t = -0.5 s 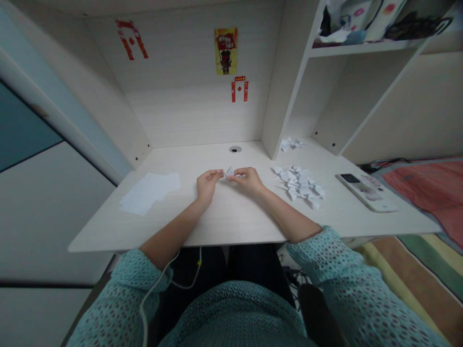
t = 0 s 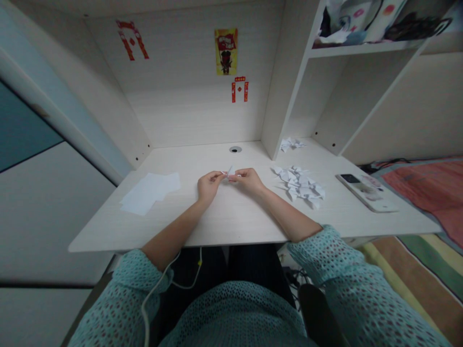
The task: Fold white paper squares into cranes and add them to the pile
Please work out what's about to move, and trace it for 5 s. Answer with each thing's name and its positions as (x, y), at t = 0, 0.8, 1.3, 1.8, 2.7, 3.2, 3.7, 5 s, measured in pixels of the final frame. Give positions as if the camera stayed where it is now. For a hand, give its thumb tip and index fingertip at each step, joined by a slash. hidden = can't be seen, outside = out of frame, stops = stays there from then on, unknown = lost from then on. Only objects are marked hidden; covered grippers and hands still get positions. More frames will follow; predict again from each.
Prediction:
right hand: (229, 177)/(231, 182) (228, 177)/(233, 182) (229, 177)/(232, 180) (228, 178)/(229, 181) (229, 175)/(231, 180) (230, 173)/(231, 178) (235, 167)/(232, 168) (230, 174)/(232, 179)

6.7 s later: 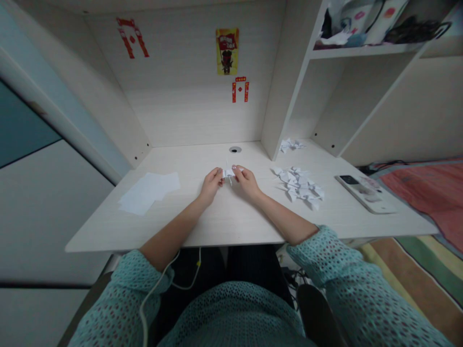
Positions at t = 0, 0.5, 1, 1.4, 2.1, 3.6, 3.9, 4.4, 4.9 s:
left hand: (224, 170)/(223, 177) (223, 170)/(222, 177) (220, 167)/(225, 178) (232, 180)/(226, 168) (232, 179)/(228, 168) (229, 175)/(226, 174) (220, 171)/(219, 166) (224, 175)/(224, 171) (223, 172)/(225, 168)
right hand: (234, 167)/(236, 178) (235, 167)/(236, 179) (238, 173)/(229, 164) (240, 173)/(228, 166) (237, 172)/(230, 167) (232, 175)/(235, 181) (234, 169)/(225, 178) (226, 177)/(226, 178) (226, 176)/(226, 181)

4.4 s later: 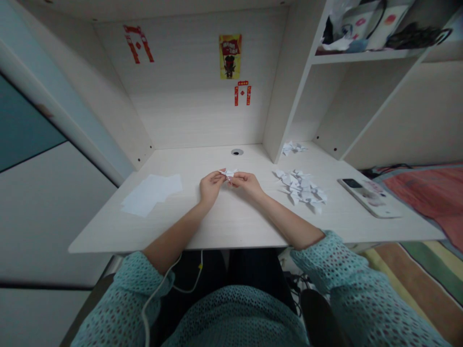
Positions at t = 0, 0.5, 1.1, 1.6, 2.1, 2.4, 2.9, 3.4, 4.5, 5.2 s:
left hand: (226, 178)/(227, 174) (225, 174)/(227, 170) (224, 171)/(228, 173) (224, 172)/(228, 172) (225, 173)/(228, 172) (224, 171)/(226, 181) (229, 176)/(226, 184) (225, 173)/(225, 183) (223, 172)/(223, 173) (216, 169)/(218, 173)
right hand: (228, 179)/(229, 180) (228, 179)/(228, 183) (228, 182)/(228, 184) (241, 165)/(235, 176) (235, 172)/(238, 181) (235, 171)/(239, 179) (233, 175)/(236, 184) (234, 174)/(237, 183) (238, 170)/(238, 180) (235, 176)/(236, 177)

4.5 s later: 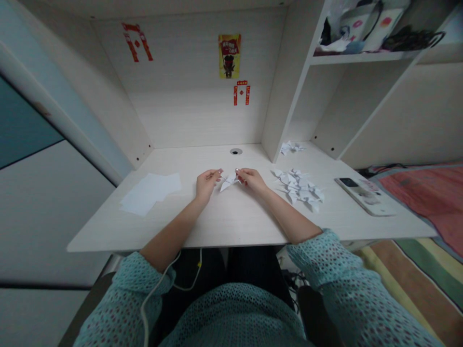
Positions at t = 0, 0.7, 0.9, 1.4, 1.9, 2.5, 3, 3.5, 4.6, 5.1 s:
white paper crane: (229, 180) (224, 177) (225, 178) (294, 167) (304, 184) (305, 185) hidden hidden hidden hidden
white paper square: hidden hidden hidden hidden hidden hidden hidden hidden (148, 194) (160, 178)
left hand: (221, 171)/(222, 173) (215, 168)/(217, 172) (217, 169)/(218, 171) (217, 168)/(224, 172) (219, 170)/(227, 176) (221, 170)/(227, 177) (221, 170)/(228, 177) (221, 173)/(223, 177) (154, 182)/(136, 183) unknown
right hand: (237, 169)/(237, 179) (234, 175)/(234, 176) (235, 175)/(237, 177) (306, 162)/(306, 162) (311, 178)/(312, 178) (312, 179)/(312, 179) (311, 167)/(313, 168) (227, 176)/(223, 174) (224, 186)/(222, 185) (224, 187)/(222, 185)

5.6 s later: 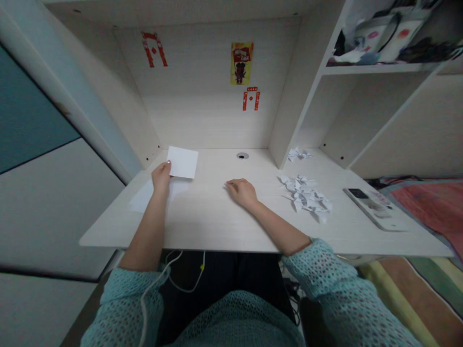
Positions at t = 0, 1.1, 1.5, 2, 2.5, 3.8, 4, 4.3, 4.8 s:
white paper square: (182, 163) (223, 179) (220, 176) (228, 177) (222, 174) (226, 177) (227, 180) stops
left hand: (169, 161)/(172, 163) (216, 177)/(218, 180) (213, 177)/(214, 179) (220, 182)/(223, 181) (210, 178)/(211, 177) (224, 174)/(222, 172) (226, 177)/(224, 173) stops
right hand: (228, 185)/(227, 185) (235, 177)/(239, 165) (228, 187)/(228, 181) (240, 174)/(238, 175) (232, 182)/(234, 181) (236, 178)/(237, 170) (233, 180)/(232, 171) (232, 181)/(231, 173) (232, 181)/(231, 175)

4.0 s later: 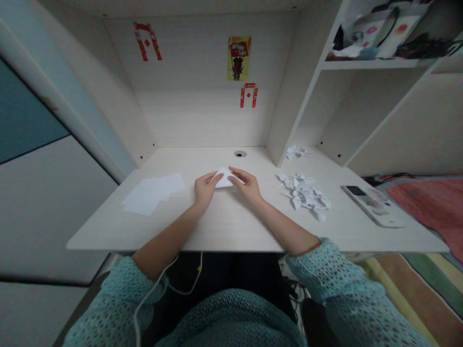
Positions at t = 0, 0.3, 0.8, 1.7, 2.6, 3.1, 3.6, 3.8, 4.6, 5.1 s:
white paper square: (224, 178) (225, 179) (224, 181) (227, 179) (226, 175) (226, 177) (223, 175) (222, 174) (219, 183) (208, 178)
left hand: (223, 175)/(222, 171) (223, 176)/(220, 167) (223, 177)/(221, 170) (223, 177)/(222, 177) (224, 177)/(223, 180) (228, 181)/(227, 181) unknown
right hand: (231, 178)/(230, 169) (230, 179)/(229, 171) (230, 180)/(228, 173) (226, 179)/(228, 185) (229, 179)/(232, 187) (240, 170)/(240, 174) (255, 163)/(250, 167) (237, 171)/(234, 176) (222, 184)/(223, 188) (221, 186)/(222, 192)

